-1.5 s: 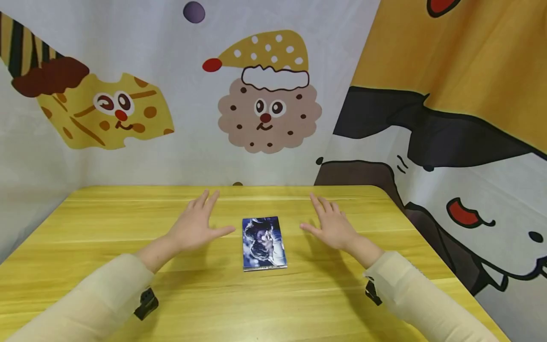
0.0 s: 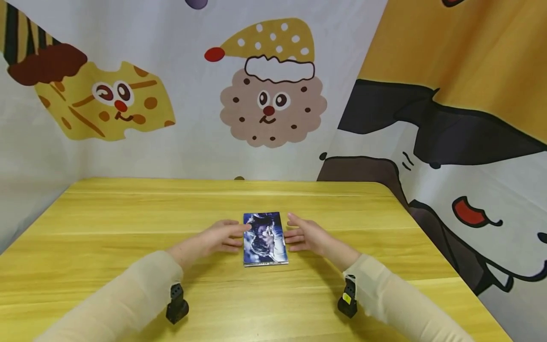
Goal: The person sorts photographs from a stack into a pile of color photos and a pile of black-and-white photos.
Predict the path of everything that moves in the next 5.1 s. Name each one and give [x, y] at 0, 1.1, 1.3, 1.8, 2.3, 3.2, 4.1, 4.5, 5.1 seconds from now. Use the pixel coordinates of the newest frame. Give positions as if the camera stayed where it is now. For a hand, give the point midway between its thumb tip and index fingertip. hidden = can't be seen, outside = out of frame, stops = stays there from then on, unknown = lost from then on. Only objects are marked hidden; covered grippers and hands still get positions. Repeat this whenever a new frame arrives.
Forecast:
blue color photo of a couple: [265, 237] [265, 234] [264, 233] [265, 230] [262, 227] [231, 227] [212, 231] [210, 234] [210, 237]
left hand: [244, 226] [244, 226] [244, 229] [246, 228] [242, 225] [211, 224] [194, 230] [191, 228] [210, 218]
right hand: [289, 220] [290, 216] [289, 220] [285, 226] [282, 223] [251, 221] [235, 227] [234, 228] [257, 217]

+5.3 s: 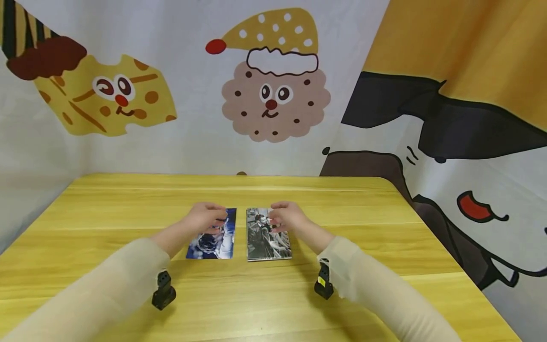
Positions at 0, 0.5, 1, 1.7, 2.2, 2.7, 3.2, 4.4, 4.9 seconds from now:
black-and-white photo of a couple: [268, 234] [268, 234] [268, 234] [268, 229] [269, 225] [272, 224] [285, 216] [315, 224] [318, 227]
left hand: [226, 213] [245, 221] [247, 224] [247, 220] [249, 218] [253, 216] [265, 210] [297, 215] [300, 218]
right hand: [271, 210] [289, 216] [291, 220] [290, 218] [287, 218] [290, 217] [303, 207] [331, 218] [334, 220]

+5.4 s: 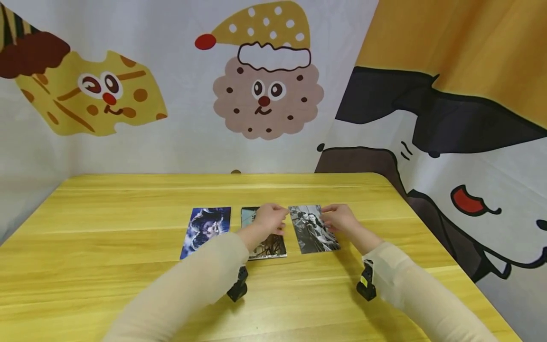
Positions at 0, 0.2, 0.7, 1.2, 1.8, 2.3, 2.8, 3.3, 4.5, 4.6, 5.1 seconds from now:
color photo of an outdoor scene: [264, 236] [264, 236] [264, 236] [264, 236] [264, 236] [263, 229] [265, 222] [264, 221] [235, 216] [233, 216] [223, 220]
left hand: [288, 210] [279, 206] [246, 205] [239, 216] [241, 222] [241, 221] [247, 217] [245, 215] [218, 211] [215, 211] [204, 215]
right hand: [322, 214] [315, 211] [296, 210] [285, 218] [283, 220] [284, 217] [283, 215] [281, 213] [257, 209] [255, 209] [246, 213]

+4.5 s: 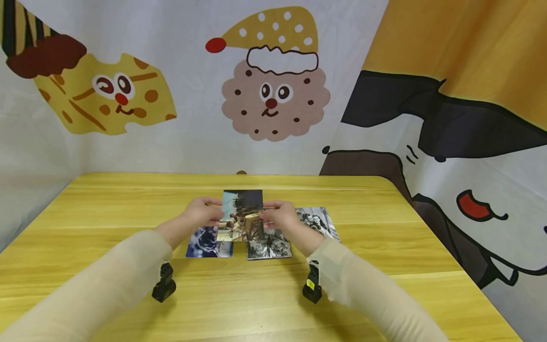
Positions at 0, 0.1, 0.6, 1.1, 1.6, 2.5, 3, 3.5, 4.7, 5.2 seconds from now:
color photo of an outdoor scene: [241, 216] [239, 216] [229, 220] [222, 226] [217, 227] [214, 232] stops
black-and-white photo with fan-like pattern: [269, 241] [269, 241] [269, 241] [269, 241] [269, 241] [269, 241] [269, 241] [269, 241] [268, 233] [270, 225]
left hand: [224, 210] [222, 210] [211, 214] [204, 221] [201, 223] [194, 220] [215, 214] [242, 217] [249, 220] [250, 216]
right hand: [262, 209] [260, 210] [251, 213] [245, 219] [242, 221] [240, 219] [257, 215] [280, 214] [287, 216] [286, 214]

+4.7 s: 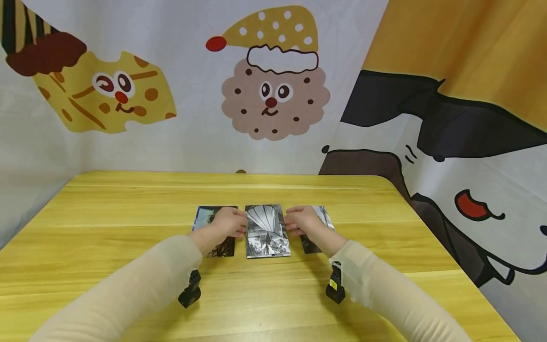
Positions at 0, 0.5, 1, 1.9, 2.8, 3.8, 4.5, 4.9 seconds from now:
black-and-white photo with fan-like pattern: [267, 230] [269, 222] [271, 221] [281, 217] [299, 217] [316, 223] [317, 227] [316, 232]
left hand: [248, 219] [249, 215] [251, 213] [262, 209] [281, 210] [298, 217] [301, 215] [280, 202]
right hand: [287, 215] [285, 213] [287, 211] [298, 208] [314, 208] [330, 214] [333, 218] [321, 214]

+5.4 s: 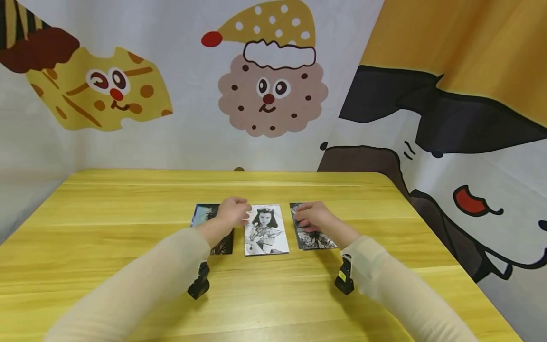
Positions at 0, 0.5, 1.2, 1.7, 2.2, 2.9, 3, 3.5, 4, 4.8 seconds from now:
black-and-white portrait of a woman: [266, 229] [266, 229] [263, 228] [266, 220] [269, 219] [277, 216] [279, 216] [288, 215] [299, 215] [313, 217]
left hand: [250, 204] [243, 215] [243, 213] [248, 210] [250, 210] [258, 207] [259, 208] [269, 208] [279, 208] [292, 213]
right hand: [296, 213] [285, 218] [285, 216] [286, 214] [288, 213] [296, 210] [297, 210] [305, 209] [316, 209] [330, 211]

